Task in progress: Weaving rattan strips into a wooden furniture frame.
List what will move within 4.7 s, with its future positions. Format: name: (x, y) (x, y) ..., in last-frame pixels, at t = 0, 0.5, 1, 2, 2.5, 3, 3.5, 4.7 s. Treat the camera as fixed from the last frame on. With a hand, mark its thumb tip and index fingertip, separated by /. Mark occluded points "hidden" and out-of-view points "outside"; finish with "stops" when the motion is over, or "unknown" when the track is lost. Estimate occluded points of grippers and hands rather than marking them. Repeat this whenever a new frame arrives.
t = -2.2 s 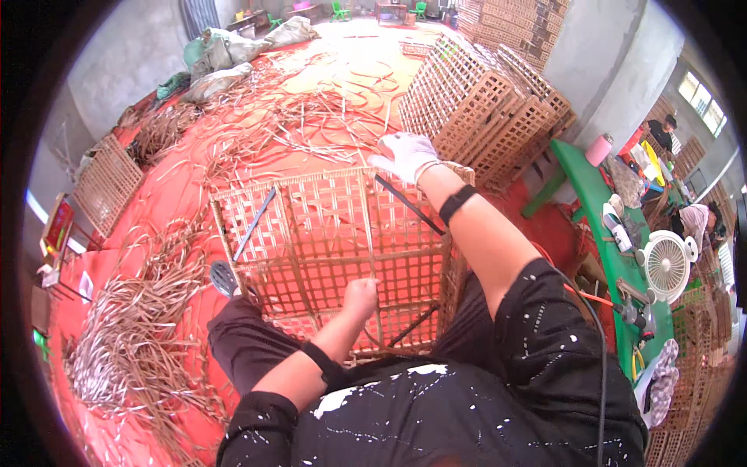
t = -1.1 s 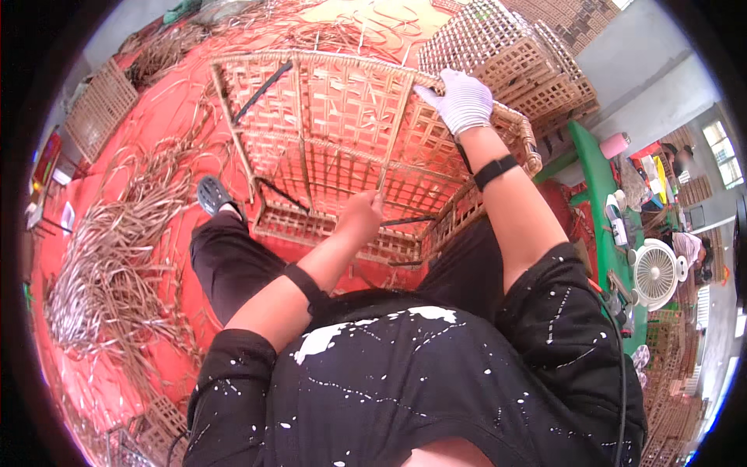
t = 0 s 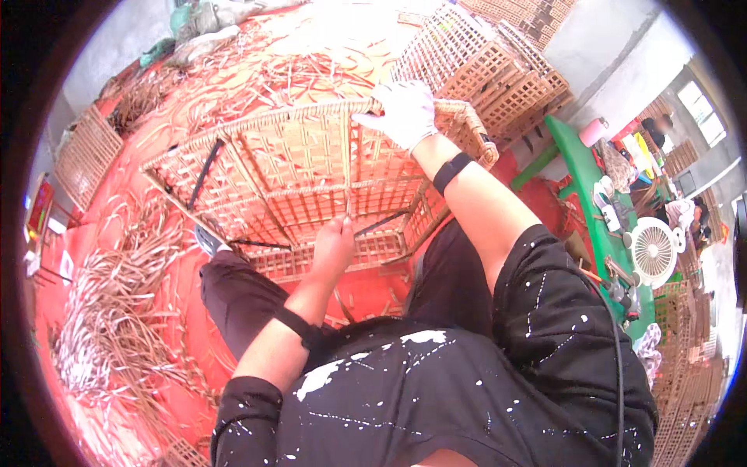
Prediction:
woven rattan furniture frame: (321, 184) (308, 174) (313, 176) (297, 167) (317, 178) (329, 173) stops
thin rattan strip: (348, 208) (345, 214) (374, 211) (345, 204) (351, 216) (347, 218) (366, 213) (354, 224)
left hand: (350, 219)/(352, 223) (347, 219)/(345, 219) (379, 220)/(373, 223) (343, 229)/(338, 227) (359, 230)/(356, 234) (356, 234)/(358, 236) (359, 233)/(361, 235) (337, 192)/(345, 192)
right hand: (357, 116)/(377, 93) (350, 108)/(367, 94) (391, 106)/(410, 96) (354, 111)/(374, 96) (364, 119)/(386, 103) (347, 203)/(357, 199) (360, 193)/(367, 200) (359, 167)/(364, 160)

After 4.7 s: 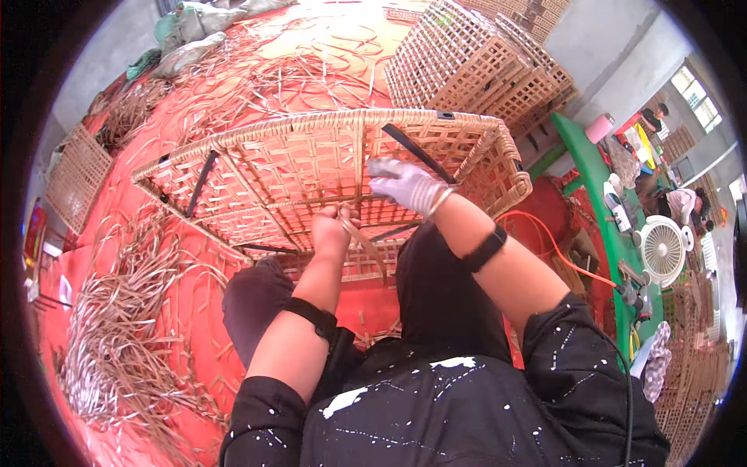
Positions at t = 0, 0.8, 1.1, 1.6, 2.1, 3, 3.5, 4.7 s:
thin rattan strip: (364, 242) (358, 222) (368, 225) (387, 230) (358, 241) (335, 178) (346, 190) (371, 223)
left hand: (343, 207)/(352, 208) (342, 182)/(342, 184) (355, 196)/(354, 194) (358, 205)/(350, 188) (363, 194)/(362, 192) stops
right hand: (369, 182)/(372, 173) (368, 199)/(356, 192) (370, 199)/(374, 197) (382, 279)/(398, 286) (370, 322)/(385, 317) (362, 183)/(362, 181) (383, 200)/(388, 196) (351, 187)/(356, 174)

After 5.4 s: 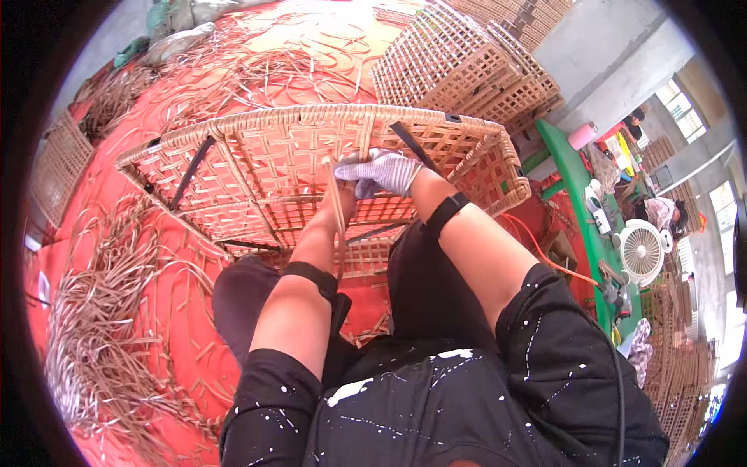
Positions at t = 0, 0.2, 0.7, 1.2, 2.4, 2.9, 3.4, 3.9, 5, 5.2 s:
thin rattan strip: (336, 208) (330, 204) (370, 194) (355, 251) (359, 244) (335, 204) (340, 223) (365, 240) (390, 315) (290, 166)
left hand: (353, 175)/(361, 178) (362, 169)/(364, 170) (358, 193)/(353, 180) (361, 189)/(356, 186) (366, 183)/(364, 179) (350, 165)/(365, 181) (358, 185)/(365, 182) (363, 182)/(358, 178) (362, 166)/(367, 173) (352, 159)/(364, 170)
right hand: (339, 173)/(341, 182) (337, 174)/(339, 179) (392, 203)/(401, 206) (364, 329)/(381, 344) (367, 316)/(380, 316) (352, 159)/(359, 156) (359, 180)/(378, 173) (387, 301)/(401, 303) (390, 310)/(410, 288) (375, 144)/(365, 152)

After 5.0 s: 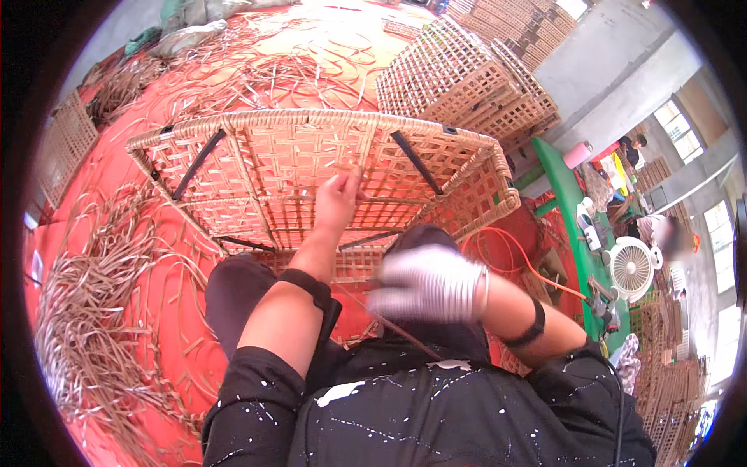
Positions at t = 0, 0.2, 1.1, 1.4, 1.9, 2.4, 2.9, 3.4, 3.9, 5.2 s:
thin rattan strip: (379, 318) (292, 167) (330, 169) (290, 182) (375, 175) (280, 189) (329, 199) (365, 216) (279, 189) (349, 206)
left hand: (361, 172)/(365, 180) (352, 165)/(363, 176) (360, 172)/(361, 174) (352, 162)/(361, 171) (368, 177)/(362, 158) (357, 157)/(364, 175) (360, 165)/(365, 171) (371, 168)/(362, 159) (356, 149)/(365, 165) (360, 159)/(363, 152)
right hand: (381, 307)/(401, 288) (375, 151)/(366, 158) (379, 283)/(395, 270) (351, 157)/(351, 157) (375, 193)/(394, 189) (370, 168)/(387, 155) (360, 168)/(379, 149) (372, 282)/(386, 286) (362, 154)/(363, 152) (370, 159)/(373, 153)

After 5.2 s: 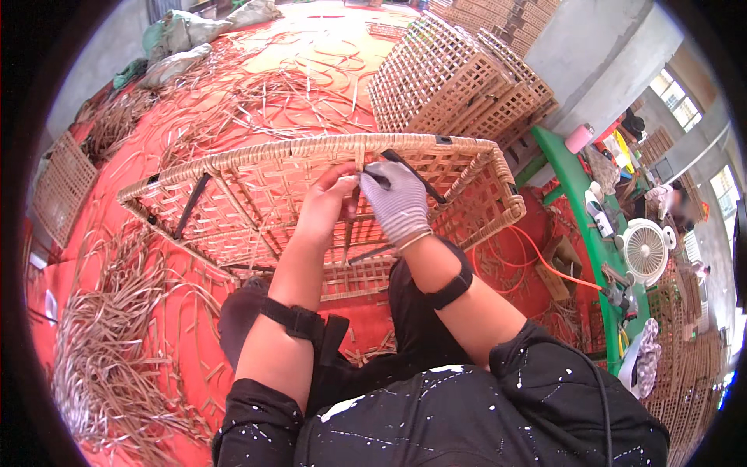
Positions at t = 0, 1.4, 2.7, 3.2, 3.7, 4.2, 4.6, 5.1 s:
thin rattan strip: (349, 228) (367, 200) (354, 165) (339, 175) (365, 175) (354, 186) (276, 216) (269, 207)
left hand: (355, 178)/(357, 170) (369, 185)/(360, 171) (359, 187)/(351, 167) (357, 177)/(363, 170) (363, 179)/(366, 170) (374, 175)/(364, 164) (363, 167)/(369, 172) (357, 164)/(368, 177)
right hand: (365, 176)/(367, 170) (368, 212)/(380, 249) (361, 171)/(363, 166) (375, 173)/(375, 168) (373, 180)/(383, 175) (343, 212)/(347, 225) (384, 174)/(378, 182) (369, 167)/(367, 162)

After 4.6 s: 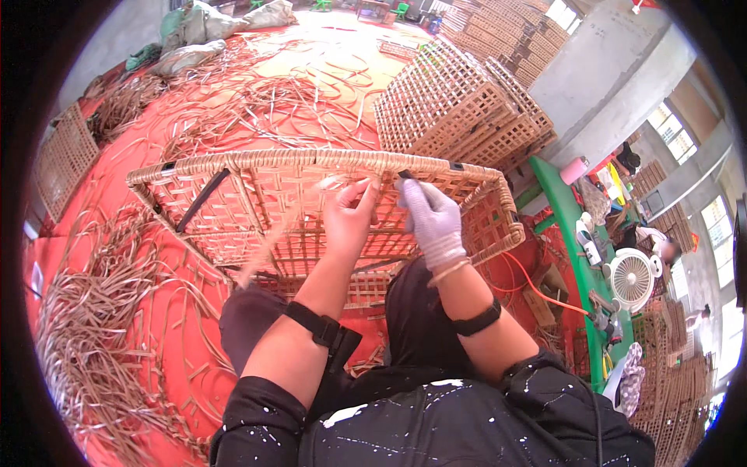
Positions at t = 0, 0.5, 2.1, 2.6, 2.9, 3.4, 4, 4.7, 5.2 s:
thin rattan strip: (286, 219) (280, 209) (362, 232) (359, 185) (361, 175) (360, 236) (357, 240) (378, 190) (380, 193)
left hand: (376, 182)/(380, 188) (371, 178)/(379, 192) (355, 180)/(365, 189) (356, 190)/(354, 179) (361, 194)/(356, 175) (367, 187)/(366, 175) (378, 196)/(375, 179) (383, 203)/(371, 201) (382, 203)/(380, 192)
right hand: (397, 190)/(390, 197) (381, 182)/(379, 177) (371, 187)/(376, 179) (367, 185)/(369, 184) (368, 184)/(366, 186) (374, 188)/(376, 185) (389, 206)/(391, 179) (395, 200)/(397, 189) (386, 204)/(396, 207)

